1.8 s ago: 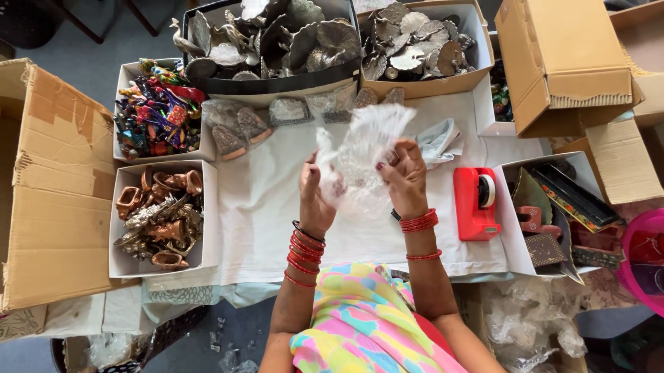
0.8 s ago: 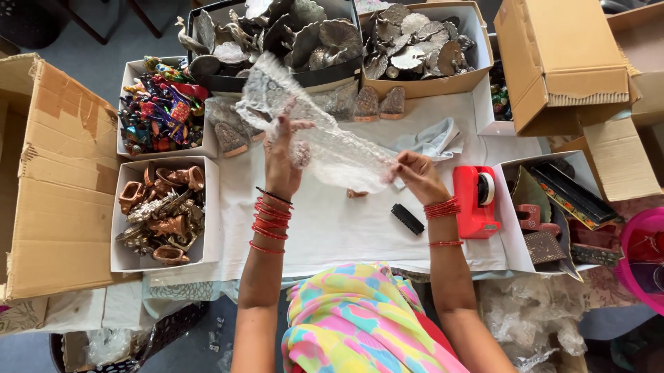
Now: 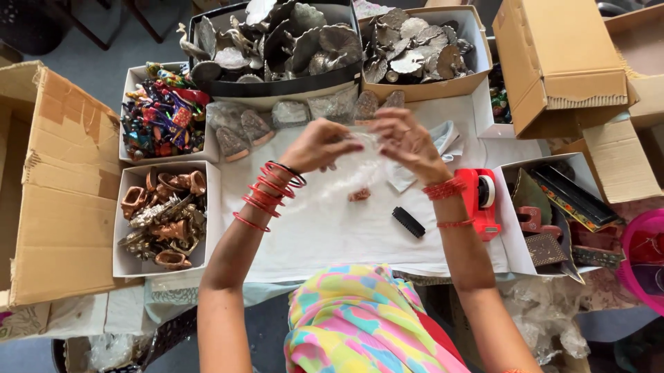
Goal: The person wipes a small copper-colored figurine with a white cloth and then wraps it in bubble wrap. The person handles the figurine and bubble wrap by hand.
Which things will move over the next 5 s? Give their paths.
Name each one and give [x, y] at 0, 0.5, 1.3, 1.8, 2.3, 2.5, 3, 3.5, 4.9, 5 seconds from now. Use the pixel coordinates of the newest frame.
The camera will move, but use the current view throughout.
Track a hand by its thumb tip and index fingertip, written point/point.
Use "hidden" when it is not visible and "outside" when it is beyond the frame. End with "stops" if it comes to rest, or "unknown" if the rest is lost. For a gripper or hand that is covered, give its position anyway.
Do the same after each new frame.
small copper-colored figurine: [359, 193] [359, 193] [359, 193] [359, 193] [359, 193] [359, 193] [359, 193] [359, 193] [358, 207] [360, 210]
clear bubble wrap sheet: [348, 166] [332, 178] [351, 155] [327, 182] [349, 167] [356, 164] [353, 200] [351, 199] [353, 209] [354, 211]
left hand: [359, 147]/[359, 146] [327, 132]/[338, 124] [309, 144]/[325, 142] [289, 147]/[302, 140] [334, 179]/[324, 162] [343, 179]/[327, 159] [345, 215]/[322, 193] [348, 221]/[334, 190] [345, 209]/[347, 204] [345, 213]/[348, 209]
right hand: [377, 152]/[373, 118] [370, 157]/[338, 156] [417, 139]/[385, 131] [372, 163]/[363, 167] [389, 154]/[381, 153] [393, 148]/[385, 145] [376, 189]/[372, 189] [375, 192]/[394, 181] [369, 218]/[364, 190] [369, 221]/[368, 196]

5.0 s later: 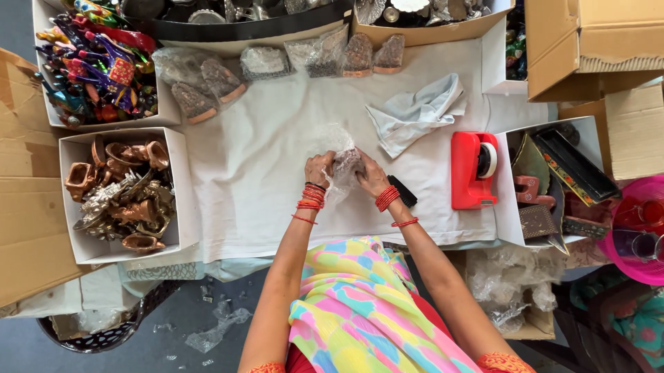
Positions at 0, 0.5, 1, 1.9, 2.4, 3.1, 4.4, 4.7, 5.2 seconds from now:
small copper-colored figurine: [348, 163] [343, 165] [350, 161] [339, 148] [311, 141] [330, 187] [326, 178] [326, 185] [308, 210]
clear bubble wrap sheet: [340, 162] [334, 165] [345, 159] [347, 152] [334, 148] [344, 181] [329, 195] [329, 209] [326, 223]
left hand: [331, 162]/[333, 157] [283, 152]/[297, 139] [347, 169]/[350, 153] [353, 158]/[345, 144] [327, 147]/[327, 128] [351, 196]/[354, 176] [346, 180]/[350, 173] [339, 178]/[352, 174] [309, 216]/[323, 193]
right hand: [358, 175]/[356, 146] [357, 174]/[357, 154] [358, 176]/[358, 155] [351, 180]/[368, 149] [387, 175]/[383, 167] [397, 193]/[400, 183] [362, 196]/[375, 186] [360, 205]/[371, 190] [398, 259]/[412, 263]

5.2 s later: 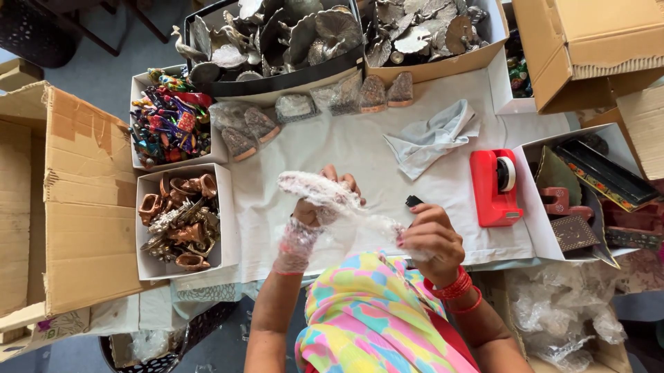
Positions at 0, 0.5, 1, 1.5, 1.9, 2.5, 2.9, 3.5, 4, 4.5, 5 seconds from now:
small copper-colored figurine: [316, 191] [308, 185] [299, 196] [359, 139] [343, 107] [359, 116] [361, 119] [365, 131] [376, 133] [371, 119] [372, 113]
clear bubble wrap sheet: [332, 203] [329, 198] [319, 200] [366, 142] [349, 122] [365, 129] [372, 128] [371, 136] [379, 137] [371, 133] [373, 124]
left hand: [318, 199]/[332, 184] [316, 196]/[326, 179] [294, 192]/[304, 180] [374, 154]/[362, 134] [363, 123]/[360, 118] [374, 135]/[374, 128] [363, 146]/[374, 121] [359, 167]/[374, 132] [371, 168]/[385, 124] [369, 157]/[380, 111] [371, 137]/[383, 118]
right hand: [398, 236]/[408, 236] [402, 245]/[406, 242] [420, 245]/[416, 242] [386, 187]/[392, 171] [365, 189]/[367, 178] [376, 145]/[391, 116] [406, 136]/[400, 130] [391, 146]/[384, 135] [391, 144]/[391, 126] [381, 165]/[375, 145] [359, 163]/[369, 136]

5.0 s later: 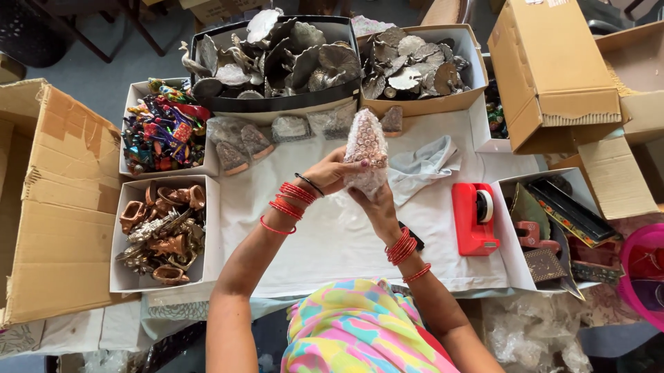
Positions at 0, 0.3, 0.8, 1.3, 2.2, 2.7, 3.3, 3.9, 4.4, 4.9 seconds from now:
small copper-colored figurine: [366, 145] [360, 148] [373, 157] [358, 153] [375, 161] [375, 164] [369, 158] [361, 163] [370, 152] [360, 154]
clear bubble wrap sheet: [366, 154] [361, 158] [373, 163] [360, 160] [375, 163] [375, 164] [369, 159] [361, 163] [370, 152] [360, 154]
left hand: [365, 166]/[376, 150] [355, 151]/[370, 152] [367, 169]/[379, 167] [355, 162]/[370, 157] [379, 176]/[382, 161] [386, 196]/[373, 158] [368, 192]/[371, 173] [360, 192]/[360, 172] [374, 201]/[367, 170] [358, 191]/[358, 163]
right hand: [351, 190]/[361, 165] [357, 196]/[363, 176] [367, 189]/[364, 182] [381, 192]/[369, 174] [380, 179]/[400, 170] [383, 198]/[407, 175] [375, 189]/[384, 179] [367, 197]/[375, 178] [377, 180]/[386, 181] [368, 181]/[379, 174]

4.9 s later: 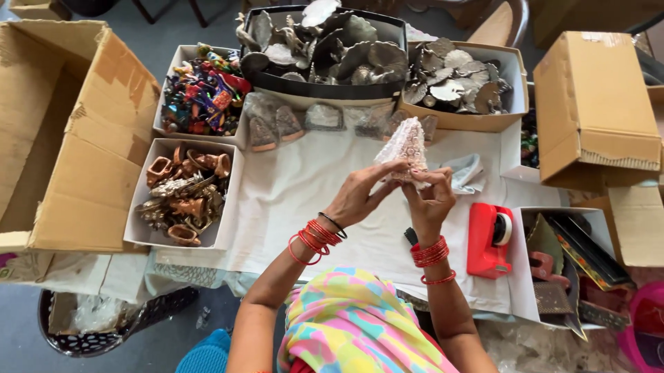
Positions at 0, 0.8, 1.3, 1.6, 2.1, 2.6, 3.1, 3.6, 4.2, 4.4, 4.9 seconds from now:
small copper-colored figurine: [405, 151] [407, 165] [411, 173] [404, 179] [384, 179] [367, 194] [381, 191] [386, 177] [388, 186] [384, 192] [384, 172]
clear bubble wrap sheet: [405, 151] [407, 165] [411, 173] [404, 179] [384, 179] [367, 194] [381, 191] [387, 177] [388, 186] [384, 192] [384, 172]
left hand: [396, 187]/[404, 159] [388, 193]/[394, 173] [401, 202]/[391, 166] [401, 196]/[395, 171] [376, 199]/[385, 186] [357, 205]/[385, 183] [370, 202]/[394, 188] [384, 192]/[384, 174] [387, 197]/[391, 188] [385, 206]/[389, 200] [381, 188]/[384, 183]
right hand: [403, 181]/[417, 175] [397, 196]/[411, 193] [395, 203]/[405, 206] [398, 206]/[403, 210] [388, 213]/[386, 213] [392, 215]/[395, 193] [402, 205]/[407, 201] [411, 204]/[412, 178] [402, 213]/[400, 189] [400, 217]/[396, 198] [388, 195]/[393, 183]

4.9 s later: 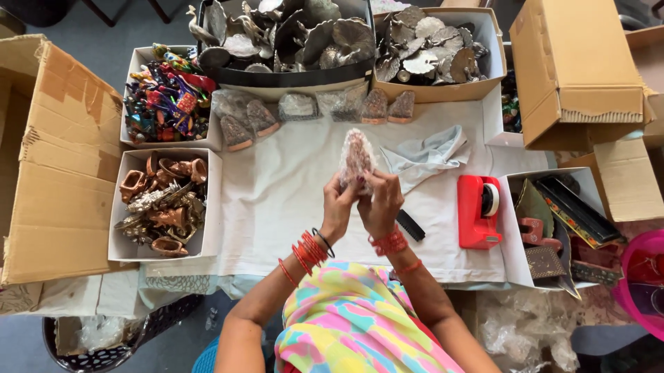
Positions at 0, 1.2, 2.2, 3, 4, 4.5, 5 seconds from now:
small copper-colored figurine: [357, 162] [356, 170] [366, 181] [366, 177] [372, 172] [372, 178] [366, 176]
clear bubble wrap sheet: [357, 162] [356, 170] [366, 181] [366, 177] [372, 172] [372, 178] [366, 176]
left hand: [357, 178]/[360, 171] [359, 187]/[356, 172] [353, 186]/[357, 178] [357, 185]/[359, 176] [365, 195]/[361, 171] [367, 199]/[361, 173] [361, 195]/[356, 175]
right hand: [364, 185]/[366, 172] [383, 185]/[382, 168] [381, 191]/[376, 183] [365, 198]/[367, 179] [375, 192]/[372, 176] [373, 196]/[374, 181] [376, 188]/[368, 179]

